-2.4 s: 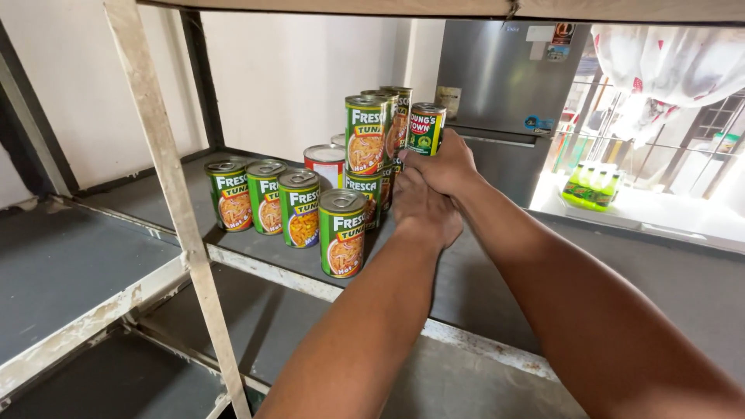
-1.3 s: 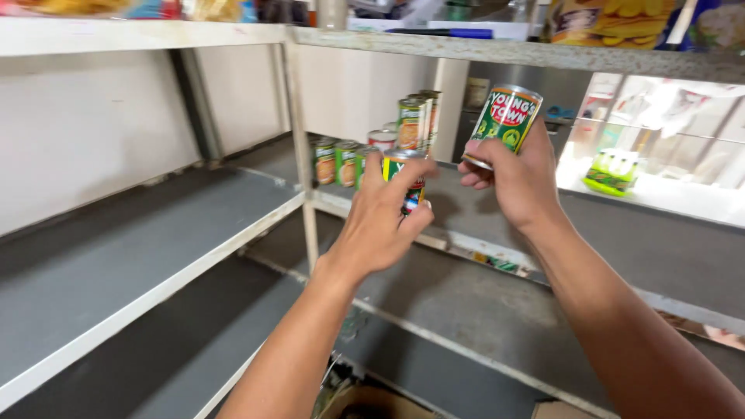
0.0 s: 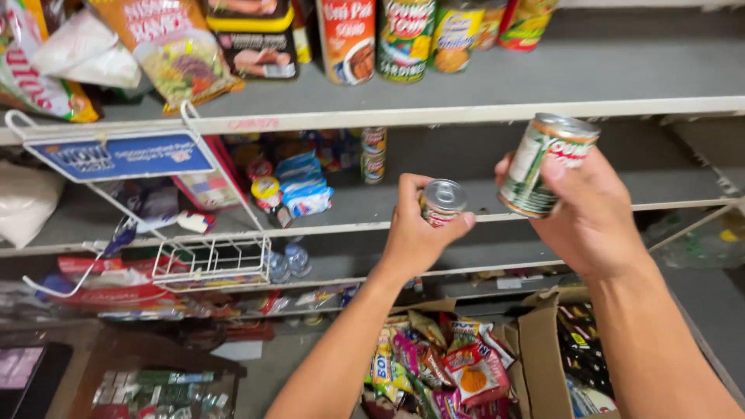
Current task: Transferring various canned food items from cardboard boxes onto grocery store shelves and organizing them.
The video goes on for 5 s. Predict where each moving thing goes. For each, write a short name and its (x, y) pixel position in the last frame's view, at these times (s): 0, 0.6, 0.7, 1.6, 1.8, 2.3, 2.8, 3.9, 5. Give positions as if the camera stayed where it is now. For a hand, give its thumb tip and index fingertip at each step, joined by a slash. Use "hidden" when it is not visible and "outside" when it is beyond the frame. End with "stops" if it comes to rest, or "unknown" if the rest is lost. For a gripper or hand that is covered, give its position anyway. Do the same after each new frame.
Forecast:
green Young's Town sardine can: (547, 165) (397, 176) (385, 169) (363, 110) (363, 108) (370, 110) (370, 110) (370, 110) hidden
Young's Town sardine can with pull tab: (442, 205) (358, 193) (355, 190) (348, 193) (349, 195) (350, 196) (360, 192) (385, 192) (385, 192)
left hand: (470, 217)/(436, 186) (384, 203)/(362, 182) (382, 200)/(359, 179) (374, 205)/(344, 182) (373, 206)/(345, 186) (373, 208)/(346, 185) (374, 204)/(348, 171) (362, 199)/(357, 173) (376, 216)/(370, 199)
right hand: (555, 164)/(532, 140) (381, 181)/(391, 162) (368, 176)/(377, 156) (344, 118)/(349, 106) (344, 119)/(352, 110) (356, 150)/(381, 124) (371, 195)/(377, 176) (398, 185)/(391, 167) (405, 199)/(409, 186)

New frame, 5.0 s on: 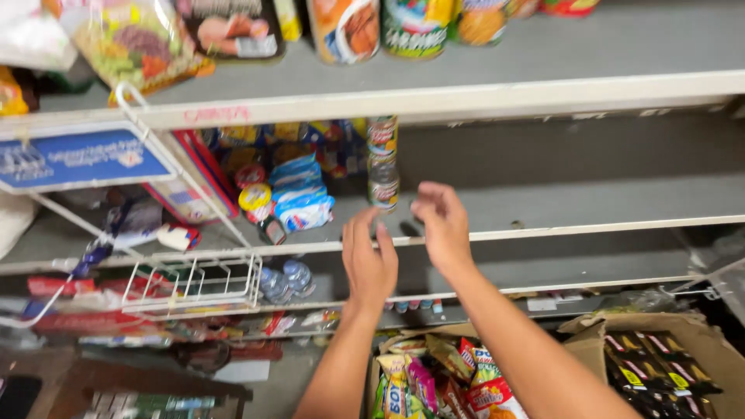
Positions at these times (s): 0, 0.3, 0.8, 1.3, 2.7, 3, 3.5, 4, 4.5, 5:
left hand: (381, 227)/(374, 206) (606, 359)/(613, 291) outside outside outside unknown
right hand: (419, 204)/(423, 188) (592, 261)/(508, 249) outside unknown

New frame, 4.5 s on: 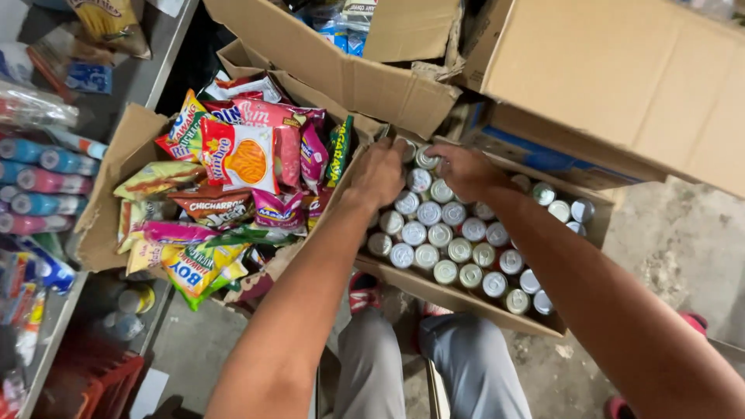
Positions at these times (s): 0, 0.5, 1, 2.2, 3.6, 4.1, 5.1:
green 555 sardine can: hidden hidden (437, 168) (512, 229) hidden hidden hidden
left hand: (394, 168)/(401, 145) (423, 175)/(403, 143) (411, 168)/(415, 143) (400, 210)/(422, 177) unknown
right hand: (441, 170)/(429, 155) (443, 173)/(432, 156) (441, 179)/(436, 150) (549, 167)/(473, 181) unknown

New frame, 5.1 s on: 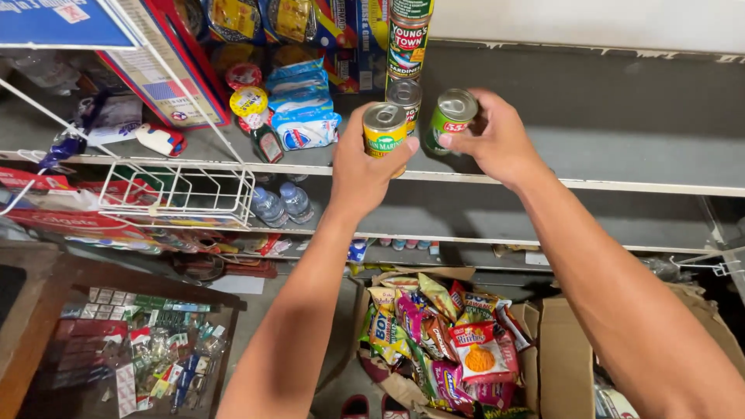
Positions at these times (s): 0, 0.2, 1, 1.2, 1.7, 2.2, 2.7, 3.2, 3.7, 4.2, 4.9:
green 555 sardine can: (451, 121) (447, 113) (446, 81) (445, 64) (463, 21) (472, 14) (478, 13) (497, 8) stops
yellow San Marino tuna can: (385, 137) (393, 139) (412, 125) (422, 105) (428, 96) (428, 101) (427, 102) (452, 121) (542, 134) (601, 101) (576, 11)
left hand: (414, 142)/(390, 110) (419, 154)/(398, 117) (435, 146)/(414, 109) (446, 126)/(423, 95) (452, 119)/(419, 88) (448, 123)/(416, 91) (447, 122)/(415, 92) (440, 101)/(452, 104) (489, 131)/(516, 97) (587, 94)/(574, 82) (572, 91)/(542, 43)
right hand: (442, 140)/(450, 101) (437, 136)/(444, 97) (431, 110)/(454, 84) (431, 92)/(457, 70) (448, 49)/(473, 26) (457, 43)/(482, 21) (461, 39)/(486, 17) (479, 122)/(456, 116) (529, 171)/(514, 133) (560, 140)/(572, 98) (548, 37)/(583, 4)

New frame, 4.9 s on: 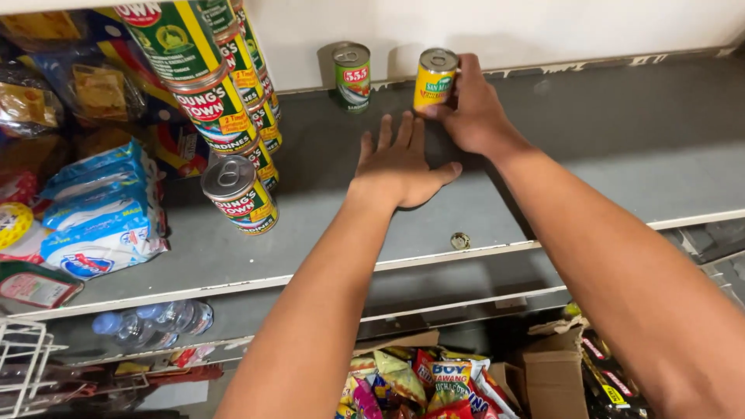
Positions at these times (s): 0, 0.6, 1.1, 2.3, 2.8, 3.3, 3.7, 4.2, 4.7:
yellow San Marino tuna can: (435, 81) (429, 69) (390, 99) stops
left hand: (458, 169)/(414, 117) (457, 164)/(413, 114) (535, 271)/(524, 197) unknown
right hand: (421, 109)/(447, 69) (415, 101)/(445, 55) (583, 259)/(534, 226) unknown

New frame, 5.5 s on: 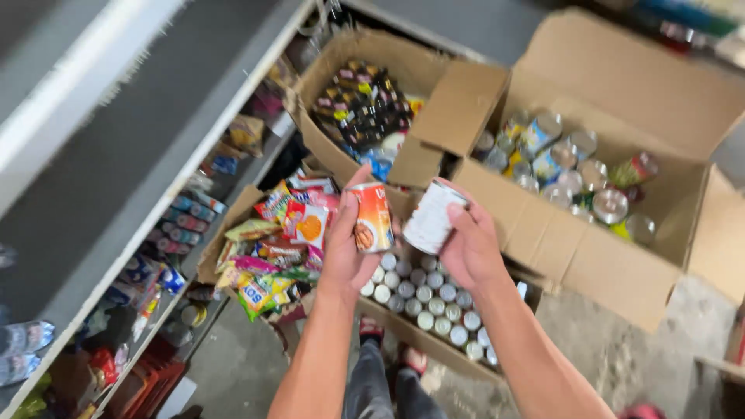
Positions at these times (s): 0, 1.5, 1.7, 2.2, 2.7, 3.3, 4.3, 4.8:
orange Uni-Pak squid can: (371, 218) outside outside outside outside outside outside outside
white Uni-Pak mackerel can: (434, 218) outside outside outside outside outside outside outside
right hand: (450, 210)/(438, 185) outside outside outside outside (8, 1)/outside (25, 26)/outside (26, 31)/outside

